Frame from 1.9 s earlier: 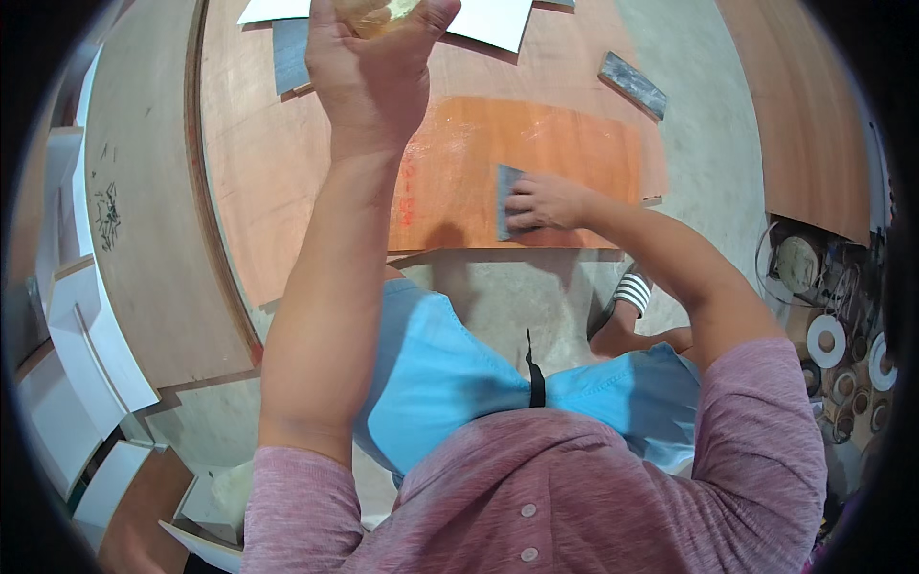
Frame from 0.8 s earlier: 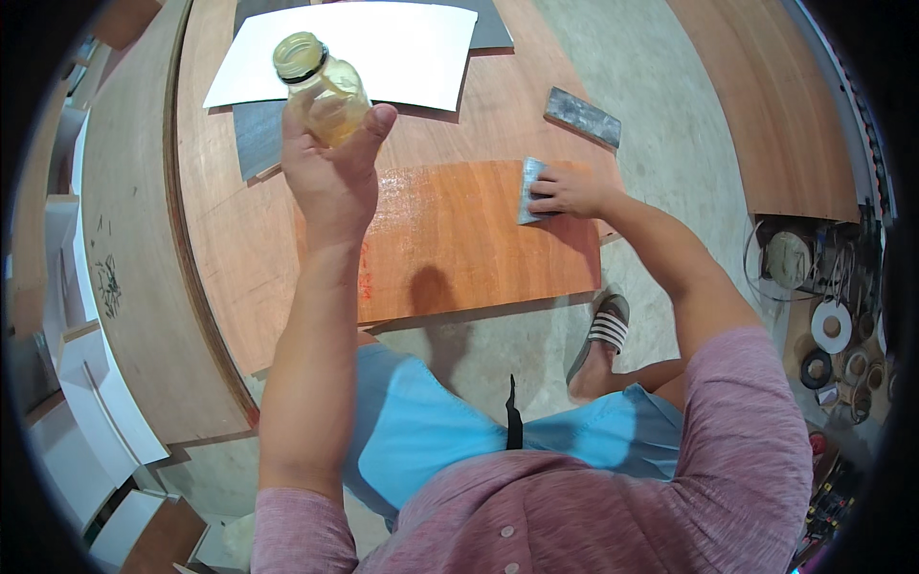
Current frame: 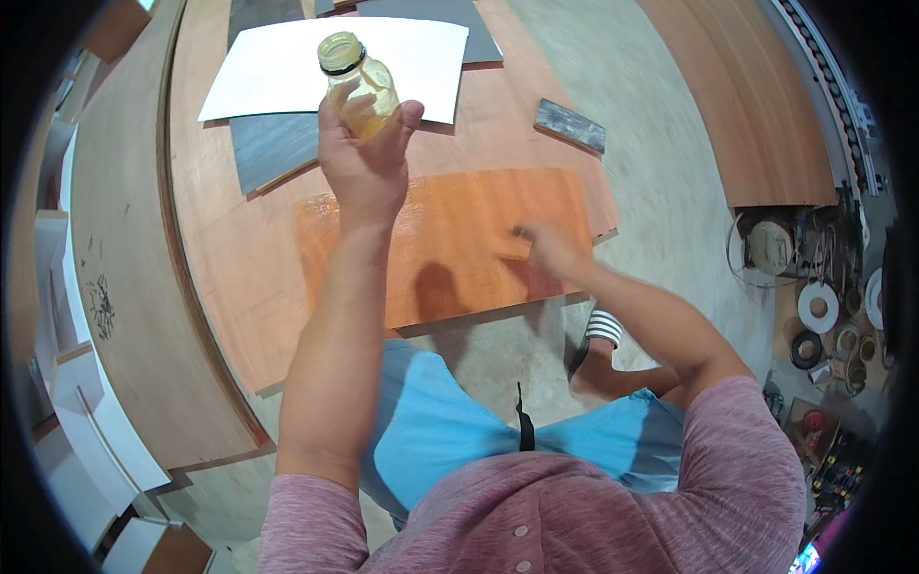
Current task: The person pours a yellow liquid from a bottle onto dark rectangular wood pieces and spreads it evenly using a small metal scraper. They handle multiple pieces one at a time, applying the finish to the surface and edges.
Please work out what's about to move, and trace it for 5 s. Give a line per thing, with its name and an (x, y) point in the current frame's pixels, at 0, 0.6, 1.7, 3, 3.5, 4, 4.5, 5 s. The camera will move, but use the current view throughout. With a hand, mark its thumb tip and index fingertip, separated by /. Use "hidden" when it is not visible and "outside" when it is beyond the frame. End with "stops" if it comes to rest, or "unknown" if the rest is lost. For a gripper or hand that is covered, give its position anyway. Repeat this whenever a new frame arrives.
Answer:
clear bottle of yellow liquid: (360, 89) (301, 129) (527, 70) (328, 144) (487, 109) (558, 116) (342, 94) (384, 126)
dark metal scraper: (523, 232) (488, 153) (331, 157) (459, 340) (559, 336) (645, 303) (742, 224) (714, 191)
left hand: (425, 104)/(362, 81) (374, 144)/(303, 119) (475, 197)/(314, 145) (365, 167)/(292, 137) (526, 132)/(492, 104) (575, 140)/(540, 106) (377, 103)/(336, 89) (404, 142)/(378, 122)
right hand: (535, 247)/(518, 231) (485, 142)/(473, 147) (326, 145)/(325, 147) (481, 334)/(462, 331) (569, 344)/(569, 332) (659, 313)/(648, 300) (751, 247)/(747, 234) (721, 216)/(716, 203)

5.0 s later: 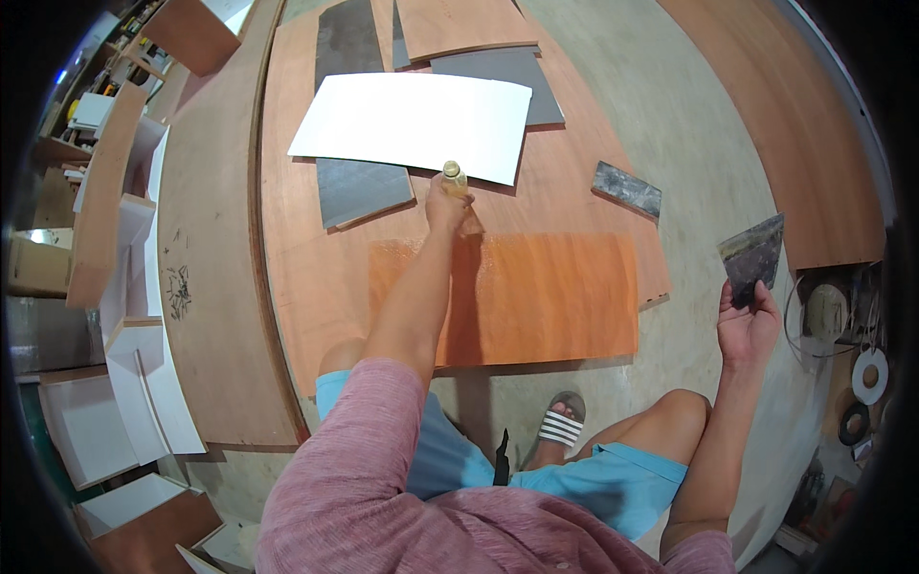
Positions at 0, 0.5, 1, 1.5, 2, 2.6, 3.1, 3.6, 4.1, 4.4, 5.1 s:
dark metal scraper: (752, 257) (763, 261) (719, 225) (684, 201) (687, 229) (558, 264) (523, 252) (432, 272) (286, 287) (289, 319) (305, 361)
orange plywood panel with red writing: (503, 298) (503, 298) (503, 298) (501, 295) (493, 304) (481, 305) (476, 297) (388, 334) (249, 351) (258, 360) (244, 357)
left hand: (472, 198)/(449, 177) (452, 208)/(437, 182) (446, 347)/(458, 364) (444, 359)/(481, 366) (428, 366)/(464, 363) (411, 371)/(453, 354) (458, 353)/(464, 339) (366, 378)/(366, 366) (222, 377)/(222, 367) (233, 379)/(233, 372) (178, 341)/(205, 344)
right hand: (758, 284)/(755, 269) (771, 286)/(765, 265) (730, 244)/(721, 231) (701, 215)/(689, 204) (703, 235)/(691, 228) (560, 247)/(546, 252) (520, 235)/(512, 240) (423, 254)/(415, 264) (273, 271)/(266, 279) (279, 305)/(274, 310) (303, 350)/(297, 354)

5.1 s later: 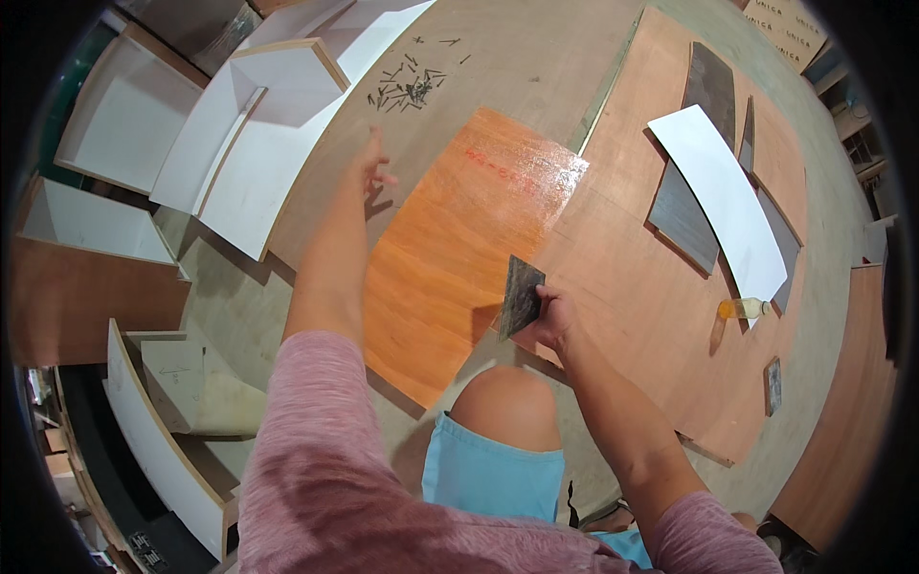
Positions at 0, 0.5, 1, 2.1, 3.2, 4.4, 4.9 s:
dark metal scraper: (521, 296) (655, 257) (679, 227) (755, 308) (860, 204) hidden hidden
laminate sheet with white face and dark back: (727, 208) (727, 208) (727, 208) (727, 208) (773, 179) (736, 374) (699, 376)
left hand: (375, 126)/(386, 159) (299, 121)/(374, 97) (521, 109)/(597, 106) (625, 232)/(605, 233) (740, 188)/(743, 148) (788, 346)/(791, 328) (707, 378)/(730, 361)
right hand: (535, 286)/(517, 280) (672, 266)/(670, 248) (696, 247)/(696, 226) (760, 316)/(755, 310) (872, 208)/(865, 213) unknown

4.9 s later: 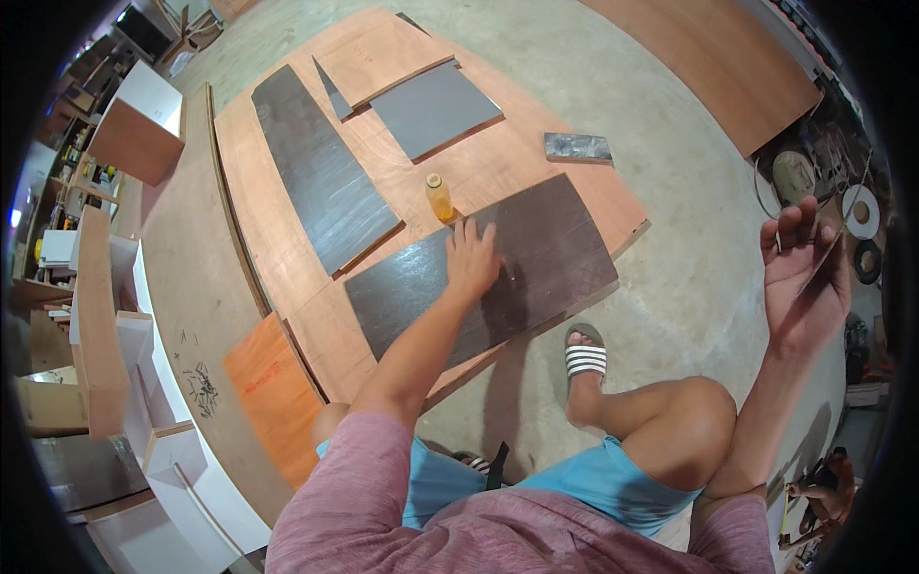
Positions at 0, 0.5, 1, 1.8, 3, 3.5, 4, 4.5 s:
clear bottle of yellow liquid: (439, 199) (439, 199) (439, 199) (439, 199) (487, 226) (494, 223) (484, 248) (488, 236)
dark metal scraper: (821, 268) (825, 215) (824, 210) (830, 234) (810, 237) (795, 173) (763, 169) (730, 144)
left hand: (498, 260)/(491, 227) (417, 343)/(370, 343) (450, 347)/(399, 345) (451, 220)/(412, 199) (455, 223)/(459, 201) (473, 230)/(481, 214) (476, 245)/(484, 220) (479, 235)/(480, 216)
right hand: (840, 242)/(830, 243) (838, 235)/(826, 201) (833, 230)/(816, 197) (835, 253)/(821, 220) (849, 267)/(841, 235) (807, 196)/(801, 194) (775, 190)/(775, 182) (740, 161)/(742, 167)

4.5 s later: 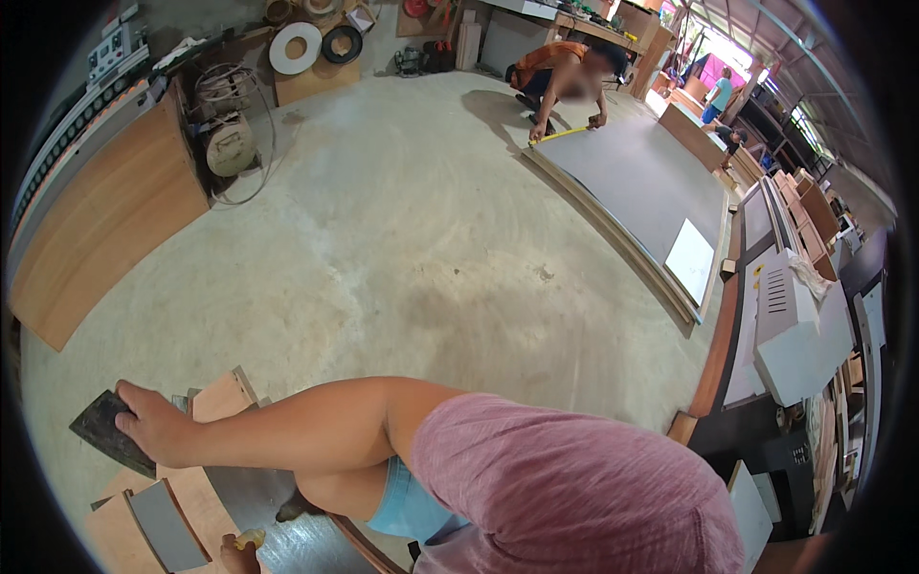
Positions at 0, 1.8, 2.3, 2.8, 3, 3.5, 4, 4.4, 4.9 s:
clear bottle of yellow liquid: (248, 540) (202, 531) (200, 522) (190, 525) (189, 529) (180, 528) (175, 533) (186, 534) (187, 531)
dark metal scraper: (113, 432) (138, 404) (154, 377) (148, 383) (147, 391) (150, 384) (140, 396) (146, 398) (147, 396)
left hand: (250, 544)/(236, 538) (188, 508)/(177, 507) (182, 502)/(175, 500) (173, 509)/(167, 507) (171, 509)/(163, 509) (158, 510)/(152, 508) (157, 517)/(148, 514) (166, 518)/(159, 515) (166, 515)/(160, 513)
right hand: (122, 416)/(126, 407) (142, 387)/(142, 379) (152, 360)/(149, 349) (146, 369)/(143, 358) (144, 372)/(141, 364) (152, 371)/(147, 364) (141, 387)/(139, 381) stops

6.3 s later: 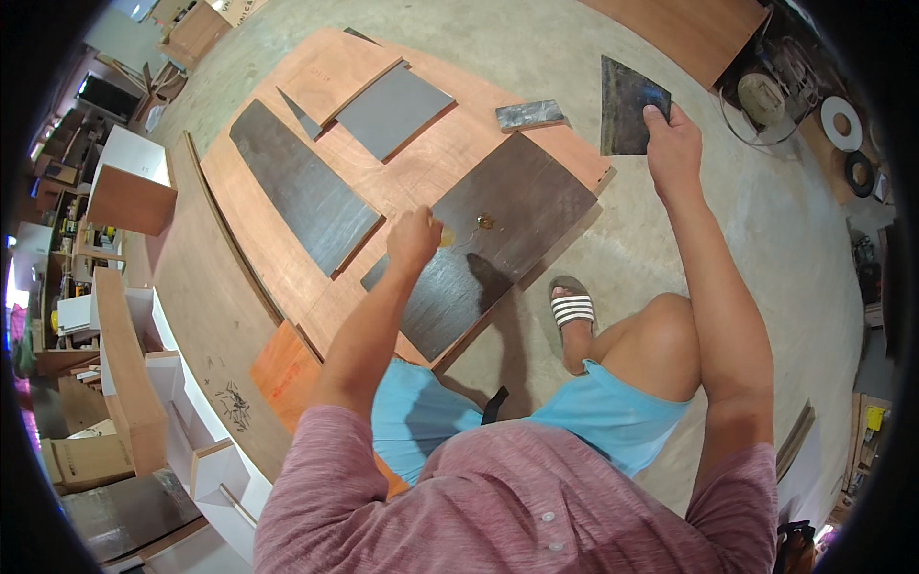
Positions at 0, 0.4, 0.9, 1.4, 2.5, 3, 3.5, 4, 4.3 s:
clear bottle of yellow liquid: (438, 237) (424, 274) (420, 285) (409, 294) (369, 284) (369, 281) (359, 270) (360, 279) (361, 279)
dark metal scraper: (632, 108) (602, 132) (562, 240) (524, 241) (454, 257) (437, 308) (429, 279) (430, 343) (434, 329)
left hand: (436, 226)/(426, 222) (423, 269)/(413, 265) (417, 291)/(407, 285) (408, 301)/(398, 294) (379, 307)/(364, 303) (376, 298)/(365, 293) (369, 291)/(361, 290) (368, 298)/(361, 296) (369, 299)/(361, 298)
right hand: (647, 106)/(639, 103) (614, 124)/(606, 123) (573, 231)/(572, 232) (533, 231)/(540, 229) (447, 270)/(447, 260) (456, 307)/(447, 298) (443, 291)/(442, 279) (438, 353)/(429, 346) (440, 345)/(432, 336)

